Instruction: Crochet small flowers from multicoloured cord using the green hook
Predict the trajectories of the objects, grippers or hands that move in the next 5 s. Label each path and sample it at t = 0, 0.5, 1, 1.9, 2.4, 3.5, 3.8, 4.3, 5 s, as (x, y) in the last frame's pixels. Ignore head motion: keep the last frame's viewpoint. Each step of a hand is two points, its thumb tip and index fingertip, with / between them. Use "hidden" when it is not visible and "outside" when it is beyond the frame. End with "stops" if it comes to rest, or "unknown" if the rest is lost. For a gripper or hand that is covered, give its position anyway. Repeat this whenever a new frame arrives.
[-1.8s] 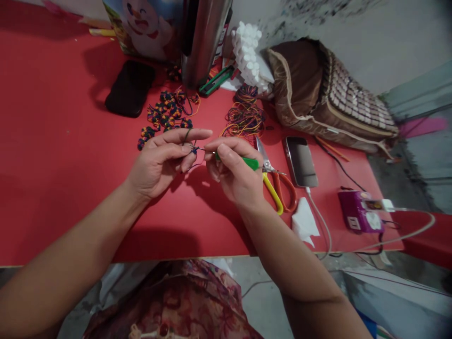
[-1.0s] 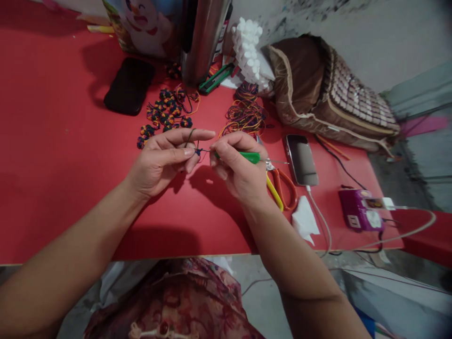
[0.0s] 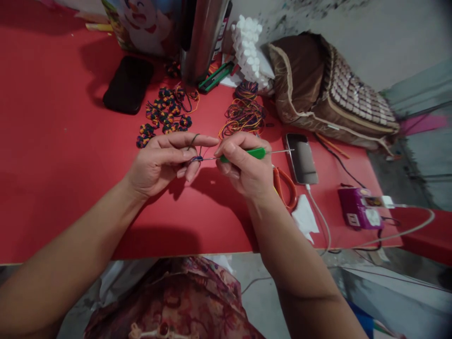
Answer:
green-handled crochet hook: (249, 153) (252, 162) (212, 172) (222, 162) (237, 151) (232, 147) (230, 145) (224, 149) (215, 174)
small dark crochet piece with cord: (197, 159) (197, 150) (190, 137) (193, 137) (190, 145) (198, 145) (196, 140) (186, 143) (185, 139)
left hand: (197, 153)/(215, 145) (199, 147)/(210, 133) (192, 137)/(196, 119) (196, 137)/(199, 121) (187, 144)/(198, 130) (196, 147)/(204, 131) (194, 143)/(201, 128) (187, 137)/(200, 124) (184, 140)/(191, 116)
right hand: (223, 138)/(218, 156) (214, 146)/(213, 158) (197, 164)/(182, 150) (201, 153)/(189, 147) (213, 144)/(209, 144) (220, 133)/(212, 141) (218, 130)/(210, 136) (207, 136)/(200, 141) (188, 164)/(186, 155)

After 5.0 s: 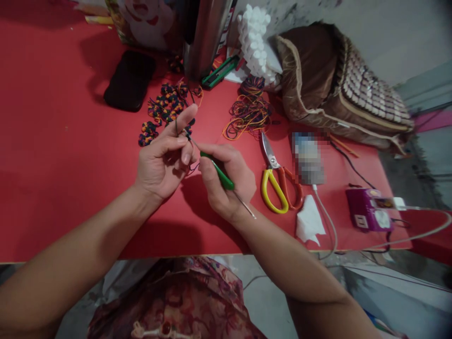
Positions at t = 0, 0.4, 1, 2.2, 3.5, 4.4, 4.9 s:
green-handled crochet hook: (220, 175) (231, 162) (234, 161) (234, 162) (234, 156) (235, 153) (239, 152)
small dark crochet piece with cord: (189, 137) (190, 138) (192, 137) (196, 144) (197, 150) (198, 145) (201, 148)
left hand: (187, 138)/(195, 113) (190, 133)/(199, 115) (190, 135)/(199, 118) (194, 141)/(204, 118) (197, 151)/(210, 125) (200, 145)/(204, 123) (204, 141)/(206, 130)
right hand: (192, 164)/(190, 154) (210, 148)/(201, 144) (211, 146)/(201, 141) (206, 150)/(200, 146) (204, 147)/(202, 145) (207, 145)/(204, 142) (211, 146)/(207, 142)

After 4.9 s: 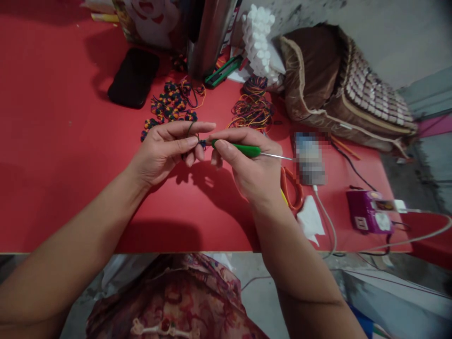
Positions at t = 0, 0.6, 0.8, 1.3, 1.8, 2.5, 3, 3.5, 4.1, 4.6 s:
green-handled crochet hook: (240, 149) (238, 150) (238, 150) (231, 155) (216, 173) (232, 152) (235, 152) (225, 161) (231, 157) (229, 159)
small dark crochet piece with cord: (203, 144) (200, 141) (200, 139) (196, 144) (191, 142) (195, 135) (198, 133) (201, 134) (192, 131) (185, 130)
left hand: (206, 138)/(208, 127) (203, 142)/(211, 116) (202, 140)/(209, 113) (198, 141)/(206, 108) (193, 141)/(198, 104) (196, 125)/(205, 113) (200, 128)/(205, 107) (199, 134)/(204, 108) (186, 132)/(199, 96) (176, 126)/(192, 95)
right hand: (213, 143)/(209, 138) (212, 141)/(207, 138) (213, 139)/(209, 137) (205, 147)/(200, 142) (195, 155)/(189, 146) (210, 144)/(204, 137) (215, 139)/(209, 136) (206, 149)/(202, 140) (210, 150)/(203, 137) (207, 151)/(199, 143)

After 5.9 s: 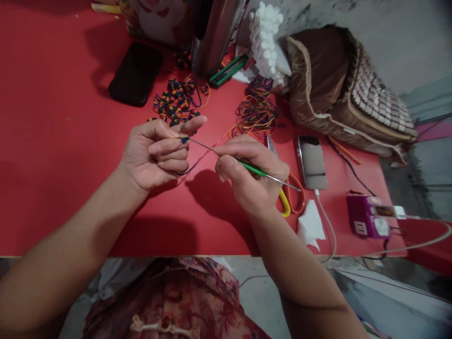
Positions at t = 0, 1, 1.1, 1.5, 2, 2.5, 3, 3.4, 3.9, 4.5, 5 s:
green-handled crochet hook: (246, 166) (249, 151) (250, 151) (247, 153) (251, 150) (248, 149) (246, 153) (242, 156) (245, 153) (249, 155) (251, 156)
small dark crochet piece with cord: (184, 140) (207, 145) (208, 145) (211, 148) (213, 145) (211, 145) (215, 147) (211, 149) (208, 143) (212, 147) (212, 151)
left hand: (180, 131)/(204, 113) (204, 147)/(224, 131) (204, 148)/(224, 133) (209, 148)/(225, 133) (217, 146)/(223, 142) (220, 140)/(218, 145) (218, 144)/(219, 149) (215, 145)/(214, 153) (201, 123)/(215, 128) (214, 147)/(222, 132) (220, 148)/(228, 136)
right hand: (218, 157)/(210, 151) (233, 136)/(222, 139) (230, 137)/(223, 140) (221, 142)/(222, 143) (227, 139)/(230, 142) (224, 141)/(223, 134) (218, 140)/(210, 128) (209, 144)/(208, 129) (214, 141)/(211, 136) (214, 144)/(216, 140) (214, 147)/(216, 143)

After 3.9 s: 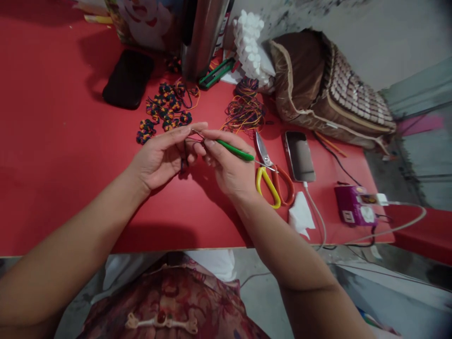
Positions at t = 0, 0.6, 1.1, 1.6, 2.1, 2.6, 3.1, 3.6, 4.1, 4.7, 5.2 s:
green-handled crochet hook: (232, 149) (234, 149) (235, 151) (235, 151) (235, 150) (232, 148) (217, 124) (222, 126) (227, 131) (220, 142) (220, 141)
small dark crochet piece with cord: (198, 141) (201, 144) (200, 148) (198, 151) (199, 148) (200, 142) (189, 130) (195, 132) (199, 137) (194, 137) (193, 136)
left hand: (190, 123)/(203, 127) (202, 144)/(209, 130) (208, 145)/(214, 133) (202, 151)/(211, 131) (205, 135)/(208, 136) (202, 133)/(202, 140) (189, 121)/(195, 120) (189, 124)/(200, 124) (194, 126)/(204, 127) (196, 125)/(199, 127) (195, 123)/(198, 127)
right hand: (203, 139)/(200, 134) (202, 140)/(203, 137) (202, 143)/(204, 140) (199, 148)/(200, 143) (201, 145)/(202, 139) (205, 137)/(198, 122) (178, 148)/(179, 148) (182, 145)/(185, 153) (180, 147)/(187, 166) (169, 153)/(181, 169) (166, 160)/(182, 172)

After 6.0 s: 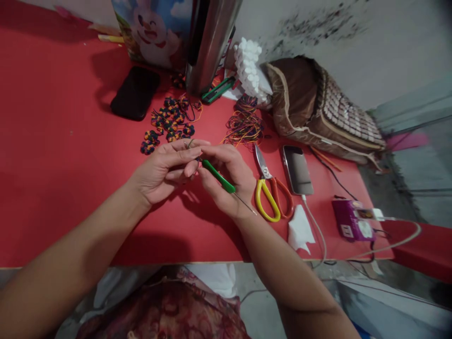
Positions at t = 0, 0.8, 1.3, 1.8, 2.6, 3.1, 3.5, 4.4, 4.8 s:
green-handled crochet hook: (218, 176) (231, 166) (231, 164) (212, 142) (214, 154) (216, 153) (229, 171) (238, 165) (235, 164)
small dark crochet piece with cord: (198, 158) (204, 157) (205, 153) (183, 138) (191, 146) (189, 143) (206, 155) stops
left hand: (209, 148)/(209, 146) (214, 153)/(215, 140) (211, 148)/(210, 146) (187, 133)/(182, 129) (199, 143)/(191, 140) (198, 134)/(192, 137) (216, 145)/(207, 149) (214, 152)/(212, 140) (211, 155)/(213, 140)
right hand: (192, 170)/(196, 154) (206, 156)/(211, 154) (205, 152)/(210, 151) (182, 167)/(192, 154) (200, 164)/(211, 162) (194, 175)/(201, 157) (204, 164)/(208, 148) (214, 154)/(214, 149) (211, 161)/(212, 151)

